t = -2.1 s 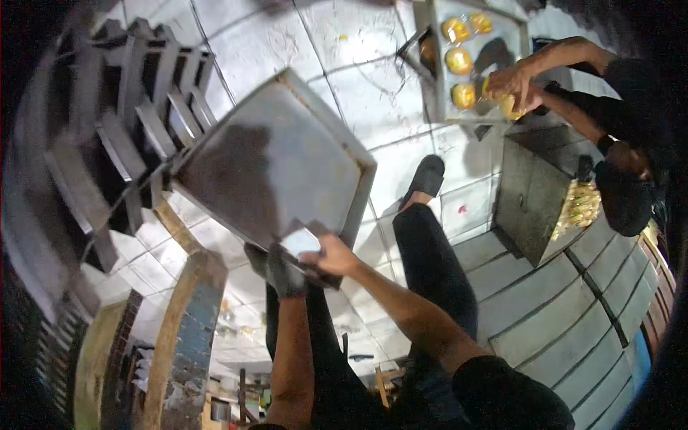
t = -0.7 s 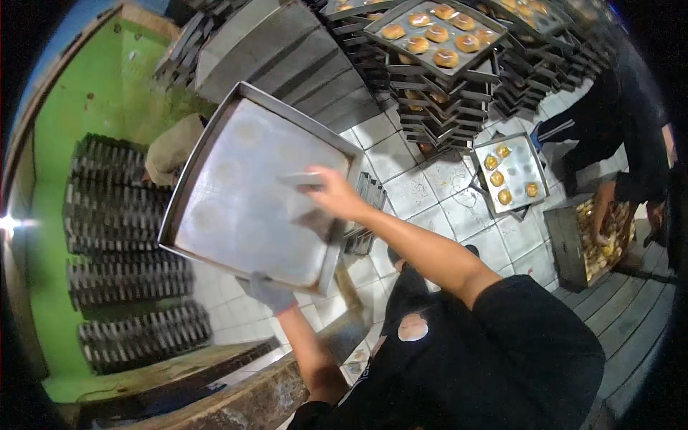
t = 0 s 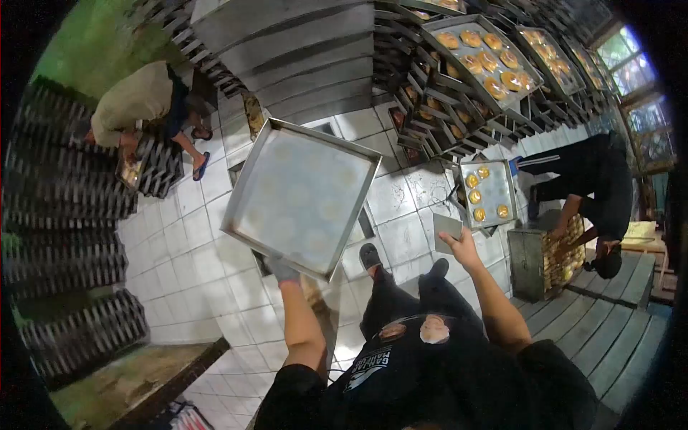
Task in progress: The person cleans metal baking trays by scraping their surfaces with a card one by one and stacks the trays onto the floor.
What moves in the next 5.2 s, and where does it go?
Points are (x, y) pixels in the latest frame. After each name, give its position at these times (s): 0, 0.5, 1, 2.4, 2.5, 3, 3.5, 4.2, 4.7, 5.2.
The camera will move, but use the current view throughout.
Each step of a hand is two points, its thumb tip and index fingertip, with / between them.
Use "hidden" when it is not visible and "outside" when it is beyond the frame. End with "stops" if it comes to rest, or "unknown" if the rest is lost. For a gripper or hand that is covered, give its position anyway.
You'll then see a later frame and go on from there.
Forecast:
scraper card: (447, 232) (435, 224) (446, 236) (492, 247) (486, 251) (487, 253) (470, 250) (397, 245) (400, 242) (405, 244)
square metal baking tray: (303, 198) (302, 199) (302, 199) (285, 202) stops
square metal baking tray: (487, 193) (487, 193) (487, 193) (487, 193) (487, 193) (485, 199) (456, 232) (398, 242) stops
left hand: (275, 251)/(278, 245) (278, 255)/(275, 255) (279, 253)/(269, 253) (478, 228)/(471, 223) (474, 220)/(469, 217) (469, 200)/(465, 200) (447, 253)/(439, 247) (404, 265)/(388, 263) stops
right hand: (440, 235)/(442, 229) (428, 228)/(430, 222) (439, 237)/(441, 232) (491, 249)/(490, 244) (487, 253)/(486, 251) (485, 253)/(484, 253) (469, 251)/(466, 250) (405, 254)/(402, 250) (403, 252)/(401, 247) (395, 240)/(393, 235)

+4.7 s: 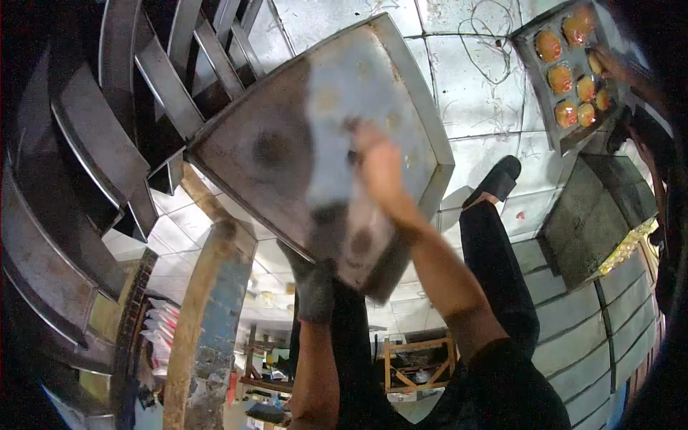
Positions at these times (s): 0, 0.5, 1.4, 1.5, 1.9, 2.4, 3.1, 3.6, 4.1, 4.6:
scraper card: (353, 127) (368, 136) (394, 154) (365, 229) (406, 169) (381, 172) (431, 373) hidden hidden hidden
square metal baking tray: (328, 150) (328, 139) (345, 150) (356, 152) (367, 165) (364, 182) (372, 428) hidden hidden hidden
left hand: (331, 259)/(286, 233) (337, 262)/(286, 232) (334, 256)/(284, 234) (334, 256)/(293, 234) (345, 264)/(303, 235) (348, 264)/(303, 241) (353, 422)/(302, 388) unknown
right hand: (357, 164)/(355, 145) (317, 149)/(311, 126) (405, 155)/(396, 138) (390, 210)/(381, 193) (404, 185)/(410, 170) (377, 195)/(386, 178) (432, 390)/(440, 360) unknown

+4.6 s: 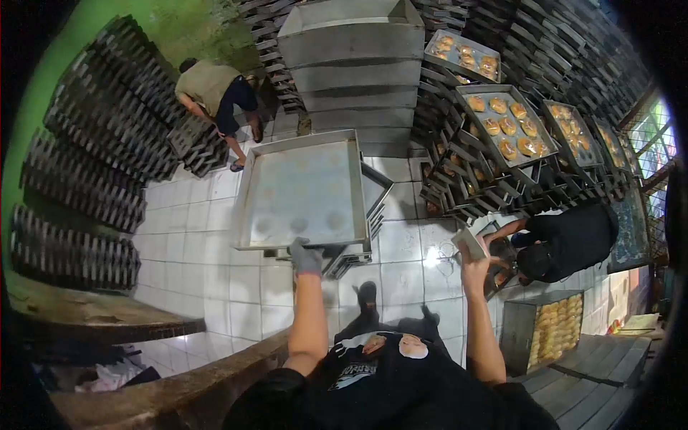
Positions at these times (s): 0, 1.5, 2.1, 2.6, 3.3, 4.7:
scraper card: (470, 244) (426, 249) (363, 246) (361, 250) (362, 249) (499, 316)
metal baking tray with dark spots: (497, 263) (497, 263) (497, 263) (497, 263) (497, 263) (483, 268)
left hand: (305, 240)/(308, 235) (303, 259)/(305, 262) (283, 244)/(267, 250) (287, 248)/(281, 246) (284, 250)/(284, 251) (471, 280)/(470, 282)
right hand: (461, 242)/(463, 240) (419, 252)/(421, 247) (370, 253)/(366, 250) (371, 255)/(364, 252) (372, 255)/(367, 253) (500, 316)/(499, 315)

